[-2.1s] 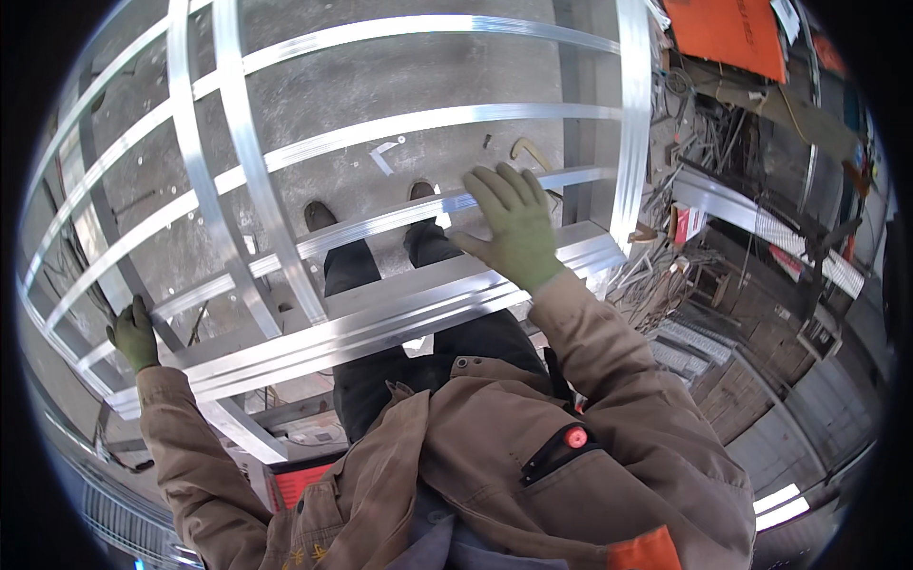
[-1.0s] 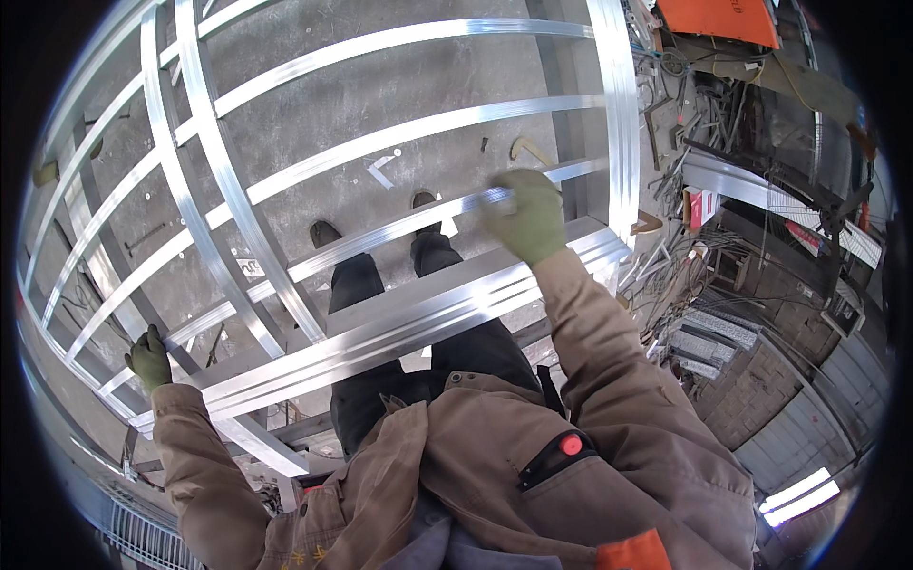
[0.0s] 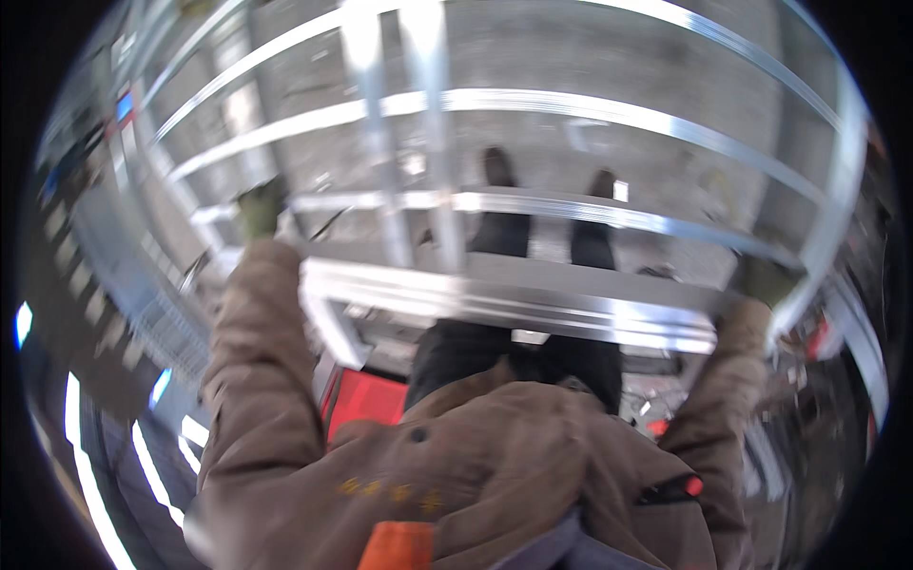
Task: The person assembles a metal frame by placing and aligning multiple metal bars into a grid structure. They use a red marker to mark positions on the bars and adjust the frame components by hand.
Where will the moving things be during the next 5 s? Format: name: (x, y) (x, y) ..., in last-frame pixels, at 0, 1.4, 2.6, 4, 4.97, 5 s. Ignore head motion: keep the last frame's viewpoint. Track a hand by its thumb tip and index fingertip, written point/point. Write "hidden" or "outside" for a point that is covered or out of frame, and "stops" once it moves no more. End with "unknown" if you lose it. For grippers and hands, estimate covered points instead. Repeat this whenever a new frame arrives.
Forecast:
long thin metal bar: (471, 202) (482, 191) (522, 196) (531, 194) (487, 190) (487, 190)
short metal crossbar: (432, 85) (426, 134) (453, 107) (464, 101) (404, 14) (404, 14)
left hand: (283, 202)/(283, 194) (473, 237)/(455, 230) (468, 149)/(443, 133) (471, 149)/(448, 132) (393, 406)/(392, 394) (393, 409)/(393, 396)
right hand: (802, 261)/(784, 226) (696, 211)/(667, 202) (500, 200)/(501, 196) (502, 207)/(508, 195) (501, 259)/(511, 240) (495, 258)/(507, 238)

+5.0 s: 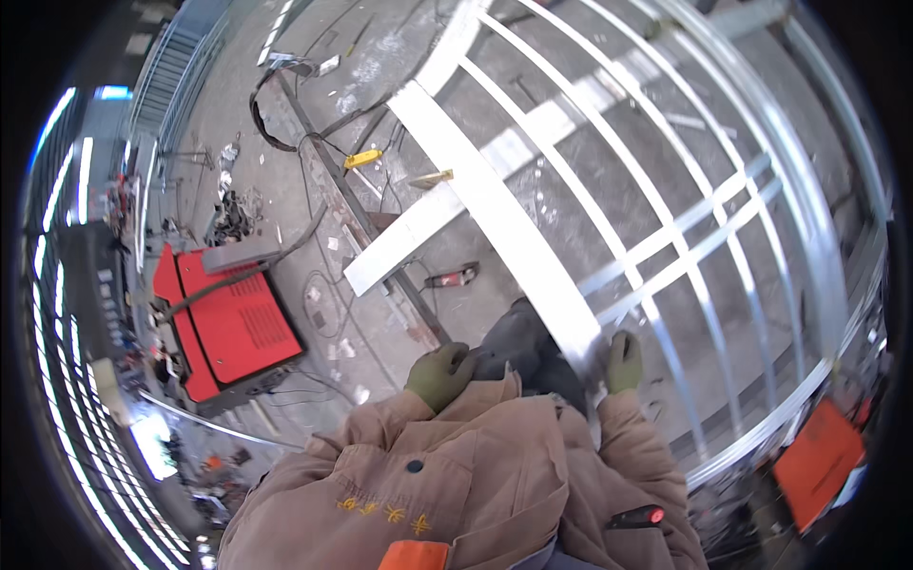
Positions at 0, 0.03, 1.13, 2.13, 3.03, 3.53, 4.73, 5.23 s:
long thin metal bar: (651, 306) (651, 306) (543, 151) (560, 175) (590, 208) stops
long thin metal bar: (735, 248) (735, 248) (735, 248) (735, 248) (735, 248) (635, 31) (699, 89) (635, 36)
left hand: (472, 359)/(468, 349) (469, 360)/(466, 351) (457, 79)/(449, 59) (455, 84)/(448, 61) (465, 64)/(440, 47) (460, 67)/(438, 52) (446, 56)/(428, 48) (454, 68)/(434, 52)
right hand: (619, 339)/(619, 335) (620, 336)/(622, 333) (472, 91)/(492, 80) (483, 104)/(498, 99) (502, 24)/(518, 15) (522, 16)/(533, 18) (510, 15)/(518, 16) (511, 10)/(521, 12)

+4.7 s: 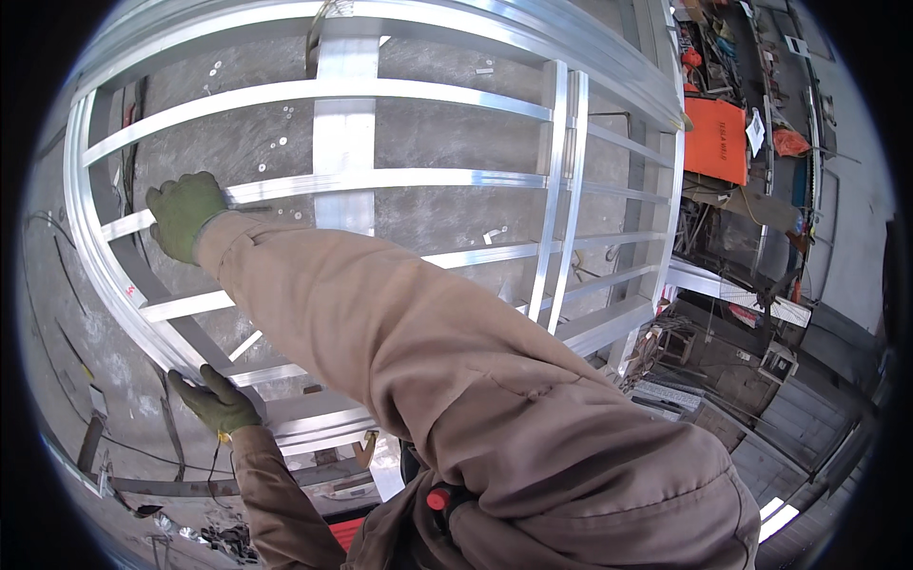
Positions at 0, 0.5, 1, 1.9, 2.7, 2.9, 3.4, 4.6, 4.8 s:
long thin metal bar: (578, 242) (578, 242) (578, 242) (578, 242) (473, 241) (469, 251) (465, 265) (564, 234) (564, 234)
long thin metal bar: (591, 187) (539, 187) (507, 129) hidden (531, 146) stops
left hand: (202, 364)/(171, 370) (217, 353)/(179, 364) (223, 349)/(179, 363) (223, 349)/(179, 361) (220, 346)/(176, 360) (220, 345)/(176, 359) (220, 347)/(178, 360) (266, 331)/(222, 337) (395, 296)/(352, 294)
right hand: (166, 223)/(170, 206) (161, 221)/(167, 197) (158, 207)/(156, 184) (159, 106)/(172, 81) (176, 302)/(173, 267) (178, 296)/(170, 264) (191, 294)/(182, 264) (626, 269)/(624, 259) (651, 247)/(635, 244)

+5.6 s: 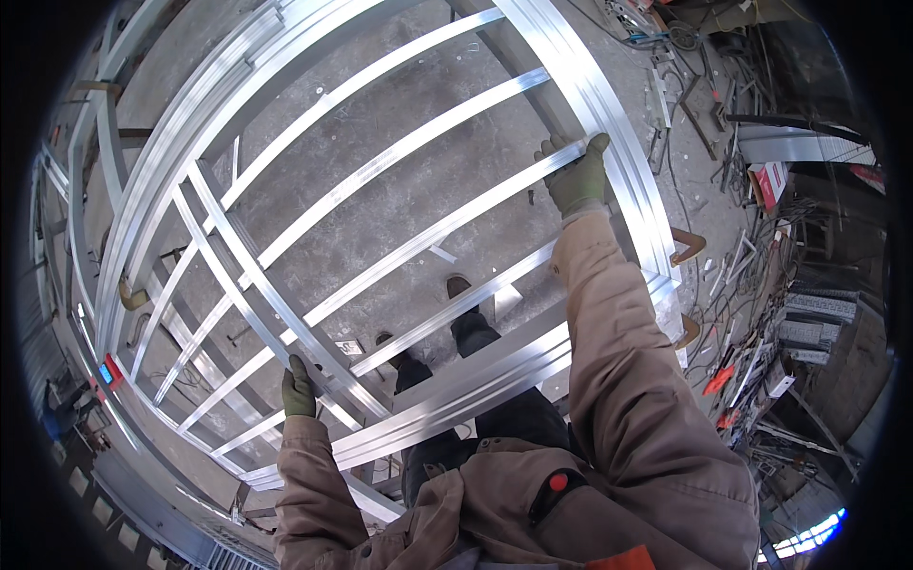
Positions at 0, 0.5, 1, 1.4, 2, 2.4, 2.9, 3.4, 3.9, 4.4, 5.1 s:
left hand: (293, 355)/(309, 359) (236, 353)/(254, 352) (246, 345)/(262, 338) (250, 348)/(274, 340) (427, 477)/(429, 470) (508, 481)/(517, 476) (518, 472)/(525, 462) (531, 505)/(531, 492) (518, 538)/(526, 519) (534, 549)/(542, 534) (558, 541)/(562, 531)
right hand: (609, 135)/(558, 136) (615, 139)/(564, 134) (613, 125)/(566, 117) (571, 124)/(566, 126) (359, 465)/(352, 425) outside outside outside outside outside (448, 507)/(460, 482)

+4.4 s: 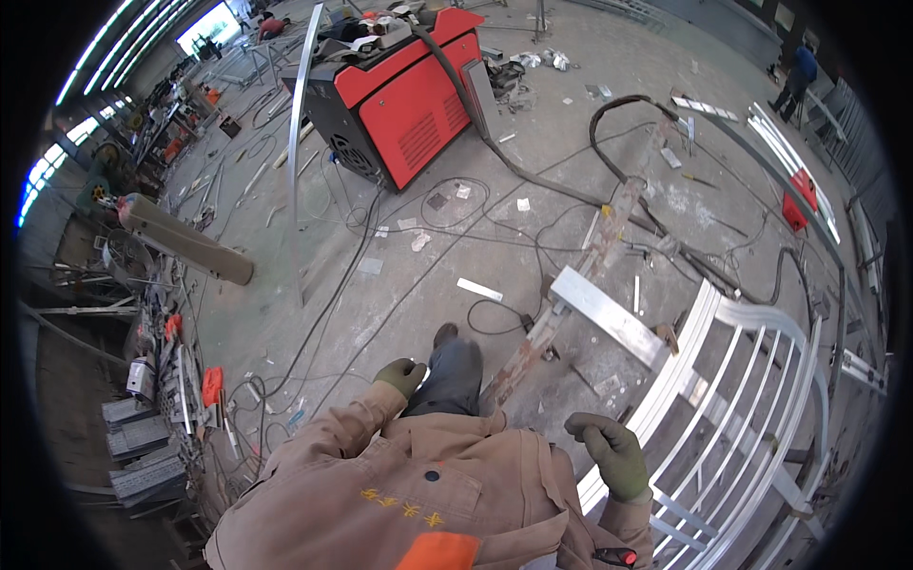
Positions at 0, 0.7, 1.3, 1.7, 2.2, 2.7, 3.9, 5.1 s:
red and white marker: (628, 557) (628, 557) (628, 557) (558, 393) (485, 247) (566, 318) (601, 221) (771, 247)
red marker cap: hidden hidden hidden hidden hidden (618, 156) (644, 103) (785, 233)
left hand: (426, 365)/(419, 370) (358, 296)/(356, 303) (344, 272)/(343, 277) (389, 219)/(387, 224) (468, 157)/(465, 161) (550, 125)/(546, 129) (606, 112)/(605, 117) (787, 227)/(778, 228)
right hand: (584, 431)/(575, 420) (561, 434)/(550, 447) (340, 240)/(348, 228) (453, 112)/(442, 101) (557, 84)/(554, 75) (668, 172)/(661, 178) (677, 118)/(678, 127) (791, 240)/(786, 236)

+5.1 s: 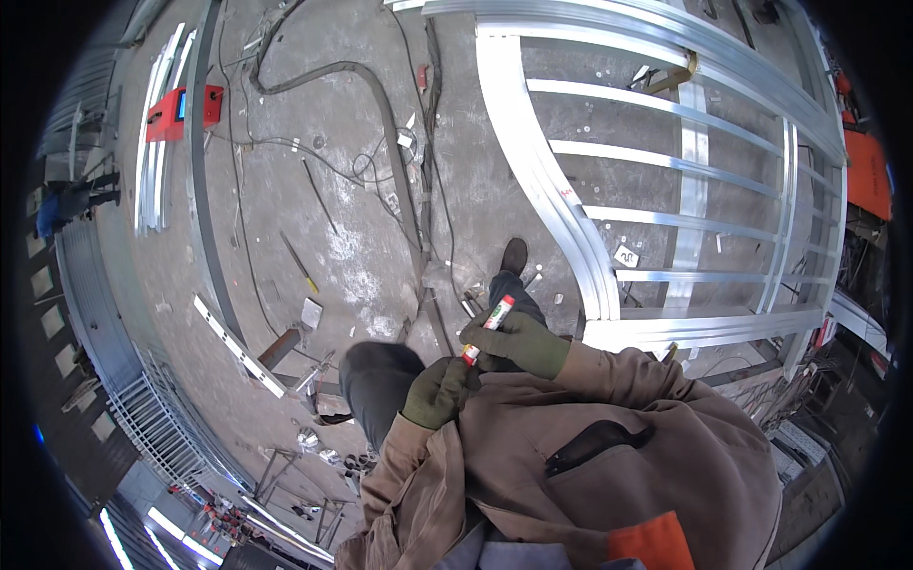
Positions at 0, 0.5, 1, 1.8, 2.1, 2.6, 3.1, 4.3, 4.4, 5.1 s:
red and white marker: (488, 329) (632, 266) (643, 268) (651, 257) (669, 261) (633, 230) (603, 207) (604, 200) (604, 199) (609, 191)
red marker cap: (469, 356) (590, 277) (602, 270) (587, 255) (581, 250) (560, 222) stops
long thin metal bar: (796, 244) (796, 244) (796, 244) (796, 244) (796, 244) (792, 233) (780, 223) (755, 219) stops
left hand: (458, 363)/(475, 370) (583, 279)/(577, 295) (605, 268)/(576, 281) (614, 273)/(595, 295) (588, 257)/(580, 264) (578, 220)/(561, 228) (581, 219)/(578, 234) stops
right hand: (470, 335)/(464, 341) (602, 263)/(584, 265) (620, 263)/(604, 260) (632, 260)/(613, 261) (663, 253)/(647, 256) (629, 232)/(620, 230) (598, 209)/(592, 206) (595, 205)/(587, 205) (591, 208)/(589, 208) (601, 198)/(596, 199)

